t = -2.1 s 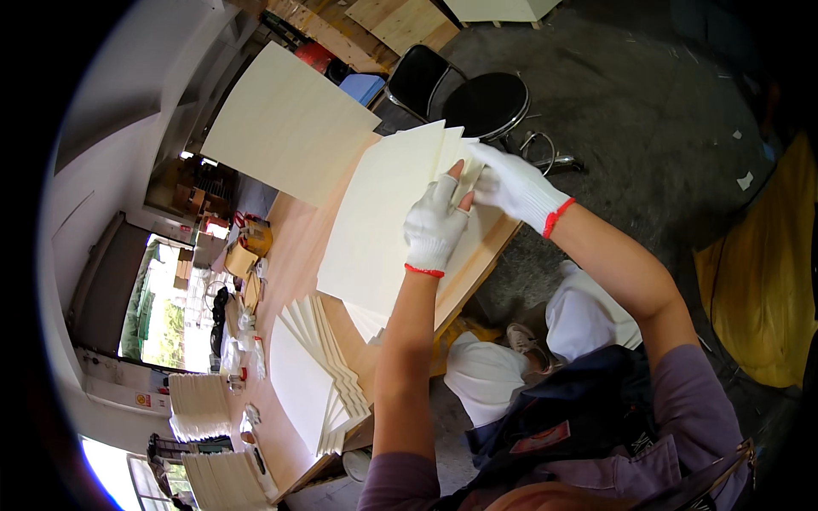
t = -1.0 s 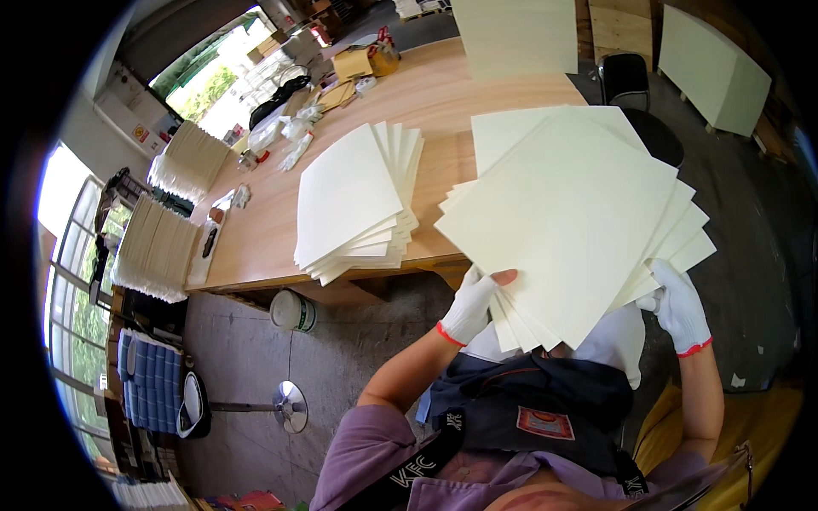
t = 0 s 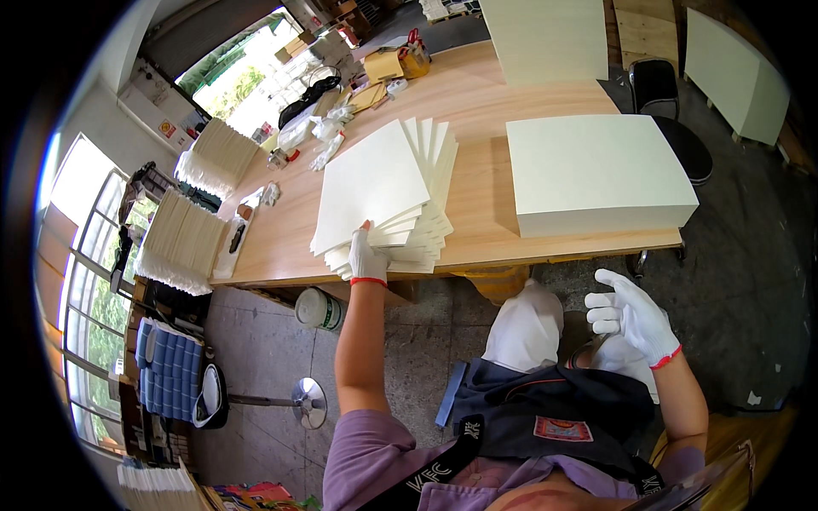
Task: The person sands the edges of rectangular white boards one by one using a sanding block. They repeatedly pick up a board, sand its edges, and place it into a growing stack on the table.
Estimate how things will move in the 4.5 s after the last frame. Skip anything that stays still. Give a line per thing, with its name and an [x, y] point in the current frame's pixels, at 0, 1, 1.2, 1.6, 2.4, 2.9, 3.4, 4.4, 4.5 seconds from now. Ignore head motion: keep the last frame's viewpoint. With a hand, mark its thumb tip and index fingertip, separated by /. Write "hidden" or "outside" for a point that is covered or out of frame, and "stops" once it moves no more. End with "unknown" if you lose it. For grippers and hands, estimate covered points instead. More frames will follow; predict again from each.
left hand: [359, 223]/[363, 219] [531, 269]/[534, 246] [643, 183]/[652, 167] [650, 183]/[653, 177] [659, 192]/[663, 173] [659, 195]/[667, 178] [660, 190]/[666, 179] [659, 200]/[662, 181] [659, 200]/[664, 181]
right hand: [619, 283]/[600, 276] [693, 242]/[682, 240] [701, 202]/[699, 210] [679, 185]/[693, 194] [693, 171]/[684, 183] stops

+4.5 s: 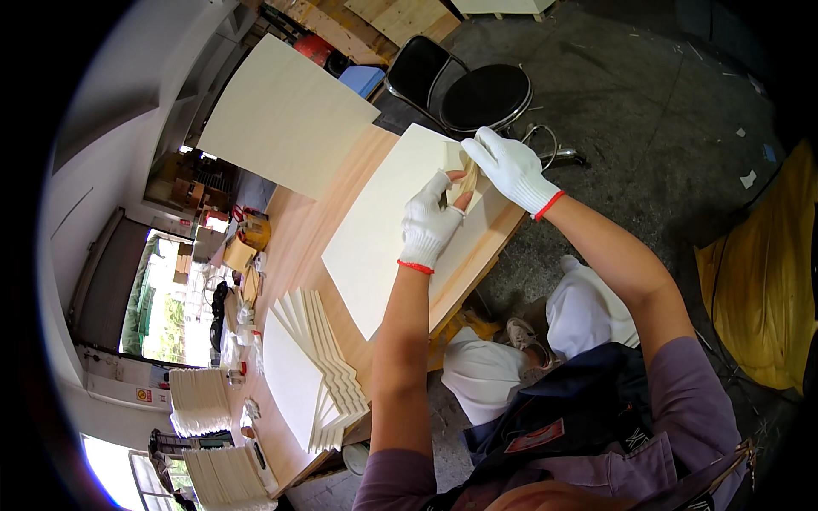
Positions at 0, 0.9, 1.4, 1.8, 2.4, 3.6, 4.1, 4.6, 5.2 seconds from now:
left hand: [468, 199]/[458, 177] [458, 182]/[453, 164] [464, 192]/[457, 171] [463, 191]/[460, 171] [460, 187]/[459, 169] [467, 201]/[467, 172] [461, 186]/[456, 165] [463, 192]/[459, 171] [466, 193]/[464, 172]
right hand: [466, 145]/[481, 152] [467, 166]/[482, 155] [470, 144]/[482, 153] [469, 146]/[483, 154] [469, 146]/[485, 154] [478, 139]/[489, 153] [483, 173]/[502, 162] [470, 146]/[476, 152] [473, 148]/[480, 150]

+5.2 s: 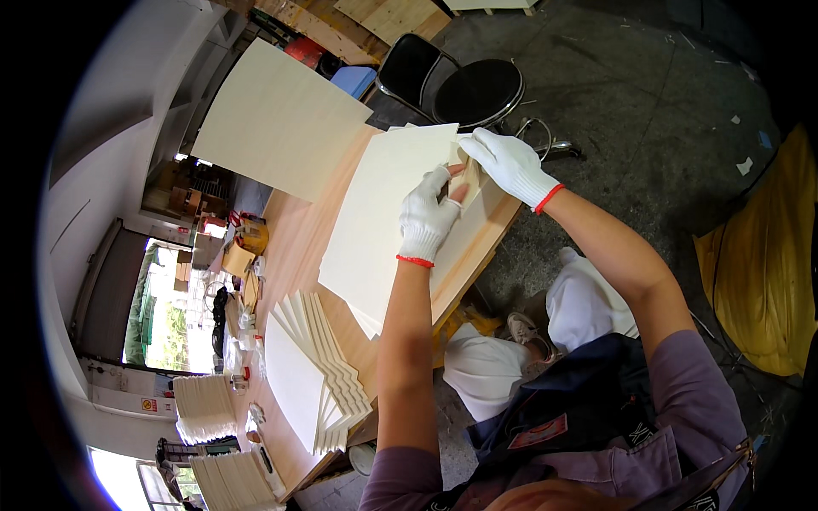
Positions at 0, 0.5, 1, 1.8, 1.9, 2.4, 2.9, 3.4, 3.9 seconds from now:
right hand: [466, 143]/[473, 146] [466, 144]/[472, 147] [466, 143]/[474, 148] [481, 149]/[501, 155] [480, 165]/[500, 160] [463, 150]/[469, 154] [467, 146]/[472, 151] stops

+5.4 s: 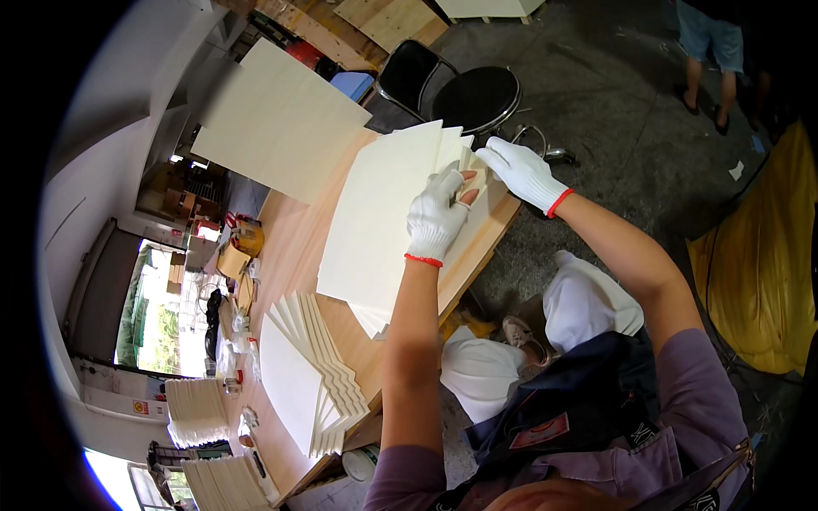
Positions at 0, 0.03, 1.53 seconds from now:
fanned bunch of white sheets: [386, 218] [386, 218] [403, 217]
left hand: [472, 194]/[469, 174] [471, 194]/[469, 174] [338, 210]/[338, 220]
right hand: [482, 152]/[492, 160] [482, 152]/[492, 160] [474, 174]/[474, 174]

